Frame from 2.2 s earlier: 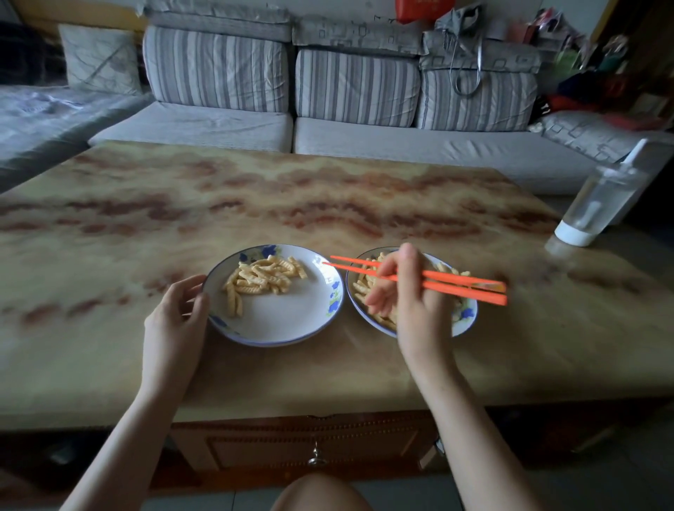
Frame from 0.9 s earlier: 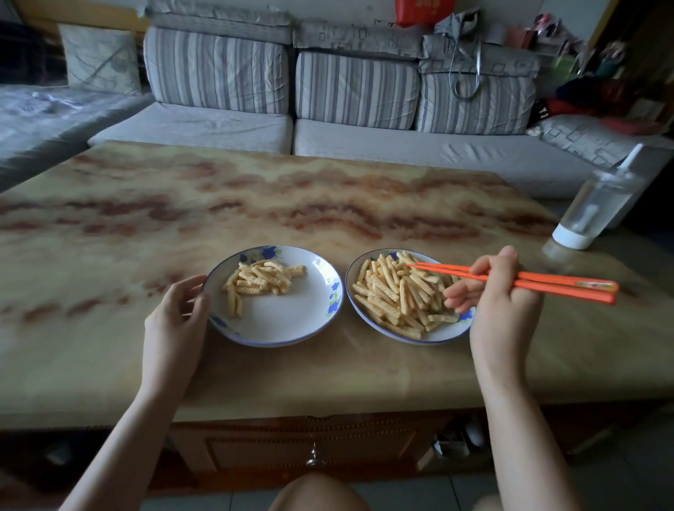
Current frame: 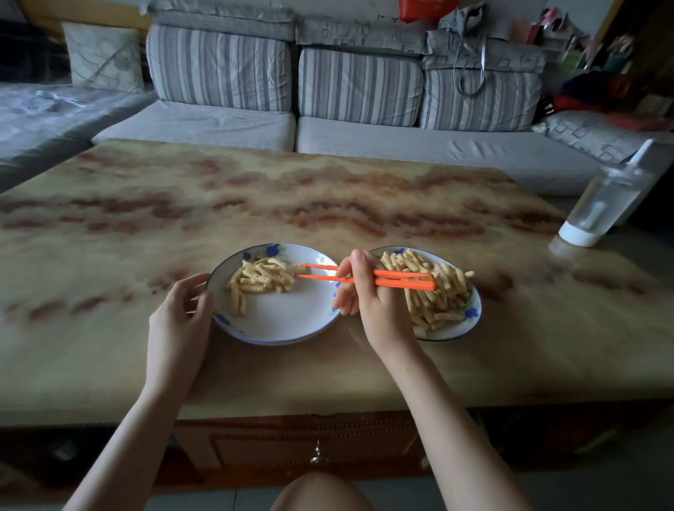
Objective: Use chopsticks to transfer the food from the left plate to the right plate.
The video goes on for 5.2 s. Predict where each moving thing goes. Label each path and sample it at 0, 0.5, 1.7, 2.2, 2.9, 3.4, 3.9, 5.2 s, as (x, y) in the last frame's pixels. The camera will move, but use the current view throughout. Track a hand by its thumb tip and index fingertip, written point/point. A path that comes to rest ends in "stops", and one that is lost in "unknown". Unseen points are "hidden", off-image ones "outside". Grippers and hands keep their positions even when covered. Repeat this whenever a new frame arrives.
orange chopsticks: (366, 276) (387, 275) (386, 284) (375, 282) (550, 284) (463, 281) (351, 286) (520, 284)
yellow snack stick: hidden hidden (290, 276) (285, 281) (419, 259) hidden hidden hidden
yellow snack stick: hidden hidden hidden hidden hidden (270, 276) (267, 277) (408, 265)
right hand: (358, 253)/(341, 278) (383, 247)/(361, 283) (381, 254)/(355, 280) (373, 255)/(351, 286) (546, 251)/(503, 276) (458, 247)/(423, 276) (342, 262)/(325, 286) (519, 249)/(479, 275)

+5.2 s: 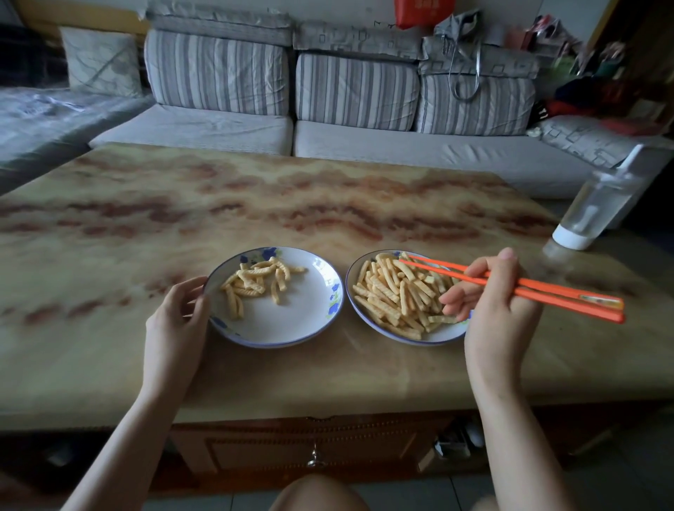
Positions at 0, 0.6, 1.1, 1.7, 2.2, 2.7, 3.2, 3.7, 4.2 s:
orange chopsticks: (512, 287) (341, 298) (448, 285) (523, 288) (361, 289) (357, 289) (522, 279) (499, 275) (358, 273)
yellow snack stick: (275, 292) (274, 291) (333, 261) (393, 267) hidden hidden hidden hidden hidden
yellow snack stick: (280, 279) (280, 279) (280, 279) (280, 279) (280, 279) (281, 281) (399, 247) hidden hidden
right hand: (511, 252)/(472, 278) (326, 270)/(314, 302) (441, 251)/(408, 284) (512, 254)/(470, 282) (349, 264)/(332, 290) (352, 261)/(331, 291) (518, 247)/(478, 272) (501, 245)/(460, 268) (354, 248)/(338, 271)

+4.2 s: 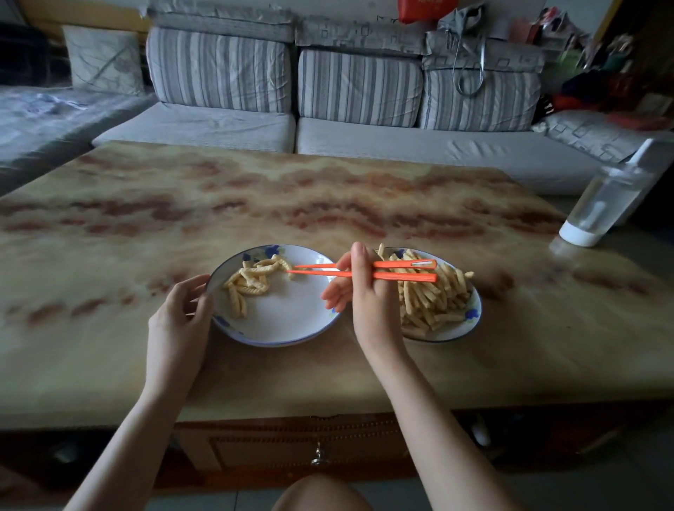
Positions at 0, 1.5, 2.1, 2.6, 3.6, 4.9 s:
orange chopsticks: (362, 271) (520, 270) (338, 282) (438, 266) (467, 277) (466, 279)
yellow snack stick: hidden (248, 277) (248, 278) (321, 242) hidden hidden
yellow snack stick: hidden (235, 303) (235, 303) (235, 303) (235, 303) (341, 251)
right hand: (358, 246)/(341, 269) (520, 243)/(486, 262) (336, 255)/(316, 283) (443, 240)/(410, 263) (465, 249)/(431, 274) (467, 250)/(432, 274)

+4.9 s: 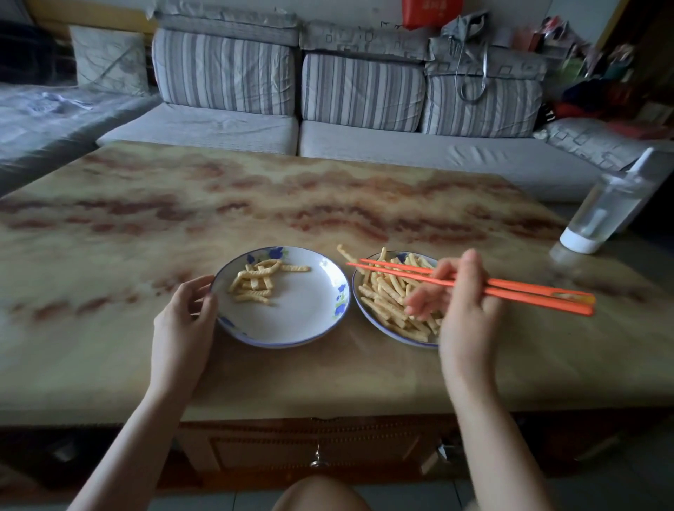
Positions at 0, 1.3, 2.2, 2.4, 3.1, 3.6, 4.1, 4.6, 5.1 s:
orange chopsticks: (470, 283) (347, 298) (518, 278) (505, 276) (345, 293) (370, 284) (544, 288) (455, 285) (341, 300)
yellow snack stick: (252, 298) (251, 299) (401, 245) (401, 258) hidden hidden hidden hidden hidden
yellow snack stick: (256, 292) (256, 292) (256, 292) (256, 292) (256, 292) (271, 284) (412, 257) hidden hidden
right hand: (470, 255)/(436, 278) (340, 273)/(322, 302) (520, 251)/(483, 270) (506, 250)/(472, 272) (337, 270)/(321, 297) (370, 255)/(347, 289) (543, 259)/(505, 281) (450, 255)/(418, 282) (330, 277)/(315, 304)

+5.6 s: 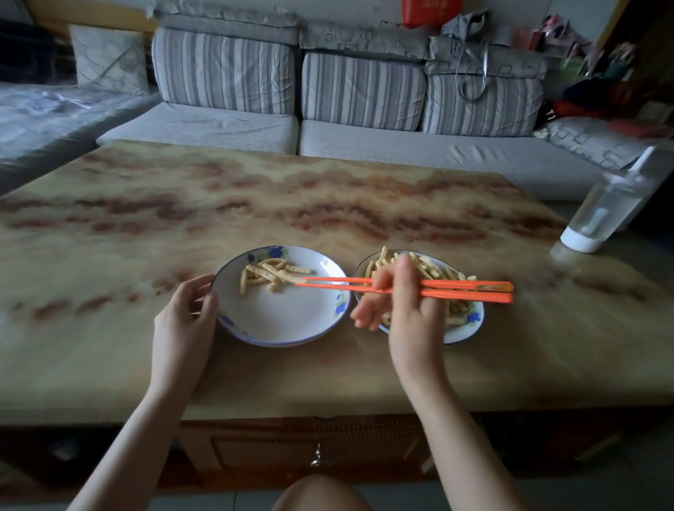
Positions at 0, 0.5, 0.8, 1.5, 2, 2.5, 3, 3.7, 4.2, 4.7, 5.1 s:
orange chopsticks: (405, 287) (556, 287) (554, 290) (351, 294) (340, 292) (353, 294) (350, 288) (339, 285) (342, 286) (483, 273) (521, 280)
yellow snack stick: (290, 278) (421, 253) (427, 261) hidden hidden hidden hidden hidden hidden hidden hidden
yellow snack stick: hidden hidden hidden hidden hidden hidden (274, 269) (266, 274) (267, 268) (378, 244) (417, 261)
right hand: (404, 256)/(375, 290) (559, 259)/(519, 280) (550, 260)/(511, 282) (340, 272)/(324, 295) (331, 267)/(316, 295) (345, 265)/(329, 296) (341, 262)/(323, 290) (330, 259)/(316, 283) (332, 256)/(314, 287) (480, 243)/(446, 266) (516, 251)/(479, 276)

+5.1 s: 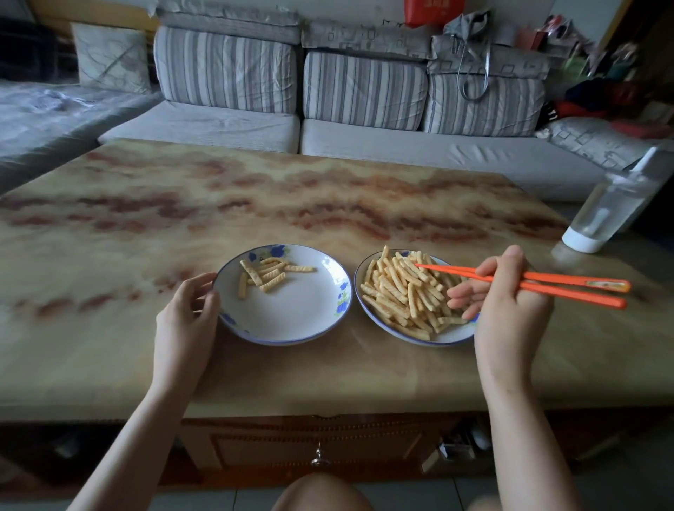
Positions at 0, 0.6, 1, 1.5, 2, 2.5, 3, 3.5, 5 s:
orange chopsticks: (523, 280) (374, 282) (345, 279) (414, 275) (558, 287) (557, 285) (344, 292) (314, 294) (391, 280)
yellow snack stick: (273, 282) (273, 282) (271, 282) (307, 267) (432, 261) hidden hidden hidden hidden
right hand: (518, 251)/(481, 276) (370, 255)/(345, 282) (344, 253)/(323, 280) (413, 246)/(384, 278) (558, 255)/(514, 278) (561, 255)/(521, 277) (339, 266)/(320, 295) (305, 269)/(289, 299) (385, 254)/(361, 280)

